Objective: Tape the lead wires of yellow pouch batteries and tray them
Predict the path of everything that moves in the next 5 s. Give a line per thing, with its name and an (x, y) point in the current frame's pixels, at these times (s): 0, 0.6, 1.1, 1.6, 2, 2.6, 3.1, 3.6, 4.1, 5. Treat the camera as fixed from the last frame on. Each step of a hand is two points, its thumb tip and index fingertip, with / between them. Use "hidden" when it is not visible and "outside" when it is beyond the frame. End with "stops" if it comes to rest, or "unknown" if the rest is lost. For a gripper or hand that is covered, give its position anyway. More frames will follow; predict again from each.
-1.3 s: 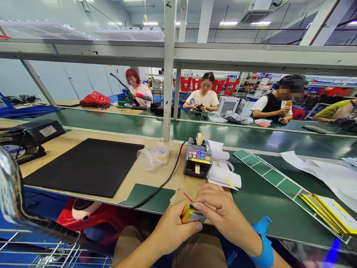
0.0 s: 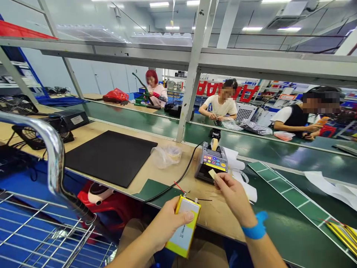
yellow pouch battery with lead wires: (184, 226) (199, 240) (201, 242) (204, 228) (203, 227) (200, 221) (198, 224) (201, 223) (198, 223) (205, 232)
strip of beige tape: (213, 175) (214, 218) (211, 220) (210, 214) (206, 206) (206, 216) (203, 222) (200, 209) (205, 212) (206, 227)
left hand: (196, 214)/(193, 208) (215, 248)/(206, 233) (215, 254)/(208, 236) (210, 246)/(206, 234) (212, 236)/(209, 223) (209, 230)/(207, 222) (209, 234)/(207, 226) (210, 228)/(207, 217) (203, 229)/(206, 218) (219, 243)/(207, 230)
right hand: (213, 176)/(214, 181) (217, 220)/(225, 222) (216, 222)/(222, 223) (213, 220)/(212, 208) (222, 202)/(214, 199) (208, 220)/(204, 208) (201, 221)/(202, 224) (218, 215)/(213, 211) (214, 222)/(207, 220) (215, 234)/(213, 235)

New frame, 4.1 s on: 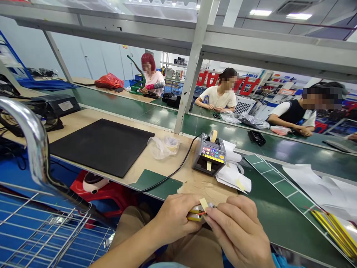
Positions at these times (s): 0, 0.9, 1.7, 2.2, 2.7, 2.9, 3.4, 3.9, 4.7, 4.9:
yellow pouch battery with lead wires: (197, 214) (204, 224) (204, 218) (203, 221) (204, 223) (201, 215) (198, 211) (196, 214) (181, 207) (176, 206)
strip of beige tape: (204, 204) (205, 219) (208, 217) (206, 217) (208, 220) (203, 211) (200, 204) (199, 207) (180, 194) (177, 188)
strip of beige tape: (209, 166) (209, 166) (209, 166) (209, 166) (209, 166) (209, 166) (209, 166) (209, 166) (211, 165) (214, 173)
left hand: (200, 219)/(204, 209) (218, 235)/(205, 220) (208, 219)/(210, 207) (217, 237)/(207, 215) (216, 233)/(202, 216) (208, 221)/(204, 212) (204, 221)/(202, 217) (203, 224)/(201, 217) (187, 212)/(184, 205) (183, 210)/(179, 201)
right hand: (213, 215)/(207, 212) (216, 227)/(212, 227) (216, 227)/(217, 217) (204, 227)/(208, 220) (204, 232)/(207, 215) (208, 230)/(207, 208) (214, 208)/(205, 205) (210, 225)/(198, 216) (208, 164)/(207, 169) (217, 177)/(219, 184)

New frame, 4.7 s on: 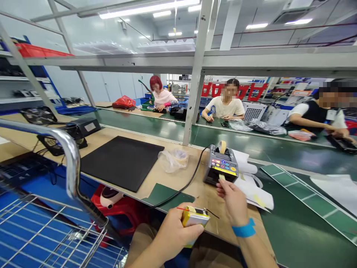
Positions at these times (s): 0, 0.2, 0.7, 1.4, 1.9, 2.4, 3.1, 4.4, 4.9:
yellow pouch battery with lead wires: (194, 224) (188, 223) (200, 236) (200, 237) (201, 227) (202, 230) (203, 226) (212, 245) (210, 241)
strip of beige tape: (192, 210) (188, 203) (202, 214) (203, 216) (200, 218) (202, 223) (198, 218) (208, 247) (202, 236)
strip of beige tape: (222, 179) (225, 187) (231, 228) (222, 226) (219, 221) (223, 223) (216, 224) (226, 241) (223, 239)
left hand: (200, 229)/(197, 222) (196, 227)/(191, 217) (209, 243)/(208, 230) (210, 245)/(207, 232) (206, 242)/(207, 229) (210, 243)/(210, 234) (209, 239)/(208, 225) (224, 267)/(222, 233) (214, 253)/(217, 234)
right hand: (219, 177)/(218, 183) (228, 191)/(232, 199) (234, 229)/(250, 227) (227, 230)/(239, 227) (225, 225)/(219, 188) (219, 235)/(220, 234) (233, 230)/(233, 224) (226, 244)/(226, 244) (232, 245)/(226, 233)

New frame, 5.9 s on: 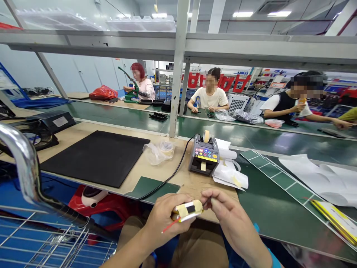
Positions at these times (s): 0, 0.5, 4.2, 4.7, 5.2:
yellow pouch battery with lead wires: hidden hidden hidden outside (132, 206)
strip of beige tape: (182, 211) (186, 219) hidden hidden hidden
right hand: (212, 201)/(202, 198) (201, 206)/(204, 185) unknown

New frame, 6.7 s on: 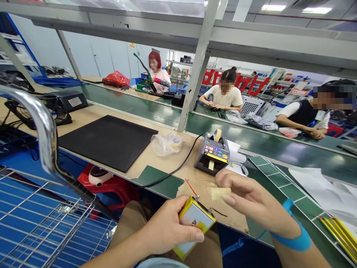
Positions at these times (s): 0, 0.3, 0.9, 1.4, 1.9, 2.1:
yellow pouch battery with lead wires: (193, 226) (195, 232) (198, 232) (196, 206) (195, 207) (199, 202)
strip of beige tape: (220, 194) (212, 209) (207, 205) (202, 203) (201, 207) (201, 199)
left hand: (205, 243)/(202, 214) (207, 252)/(201, 222) (208, 254)/(199, 227) (203, 217)/(199, 199) (202, 211)/(197, 206) (204, 210)/(199, 203)
right hand: (222, 192)/(231, 200) (207, 210)/(227, 205) (202, 208)/(210, 208) (213, 202)/(207, 181) (199, 208)/(201, 210) (199, 210)/(198, 187)

